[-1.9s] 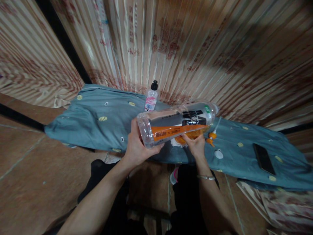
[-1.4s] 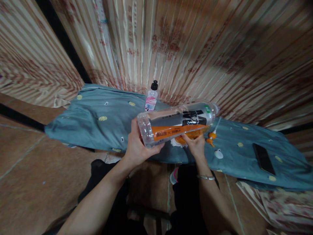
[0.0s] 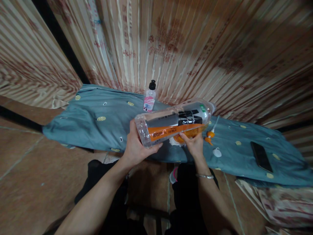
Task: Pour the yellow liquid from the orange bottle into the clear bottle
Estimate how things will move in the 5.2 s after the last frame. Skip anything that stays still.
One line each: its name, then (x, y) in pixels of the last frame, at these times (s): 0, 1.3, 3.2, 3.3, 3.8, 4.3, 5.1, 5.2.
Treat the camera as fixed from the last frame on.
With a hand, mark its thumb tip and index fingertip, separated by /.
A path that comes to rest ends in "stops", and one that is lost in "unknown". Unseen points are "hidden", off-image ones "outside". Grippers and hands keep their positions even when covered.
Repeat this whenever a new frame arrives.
left hand: (161, 143)/(145, 123) (163, 144)/(146, 119) (163, 143)/(147, 121) (163, 143)/(147, 121) (164, 143)/(146, 120) (164, 143)/(145, 117) (160, 138)/(144, 115) (159, 138)/(143, 114)

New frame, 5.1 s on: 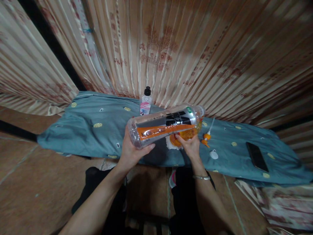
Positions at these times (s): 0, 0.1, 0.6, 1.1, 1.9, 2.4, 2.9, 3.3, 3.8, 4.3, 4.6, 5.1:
left hand: (155, 144)/(140, 121) (155, 144)/(139, 120) (155, 145)/(136, 116) (156, 145)/(135, 117) (157, 146)/(138, 121) (157, 146)/(138, 122) stops

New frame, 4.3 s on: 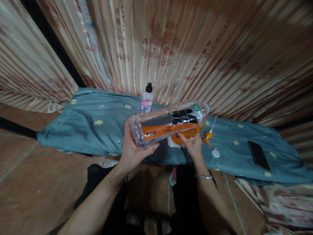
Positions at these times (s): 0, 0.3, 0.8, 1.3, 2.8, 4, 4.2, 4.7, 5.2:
left hand: (159, 144)/(141, 119) (159, 144)/(140, 119) (160, 144)/(141, 120) (160, 144)/(140, 120) (161, 144)/(137, 113) stops

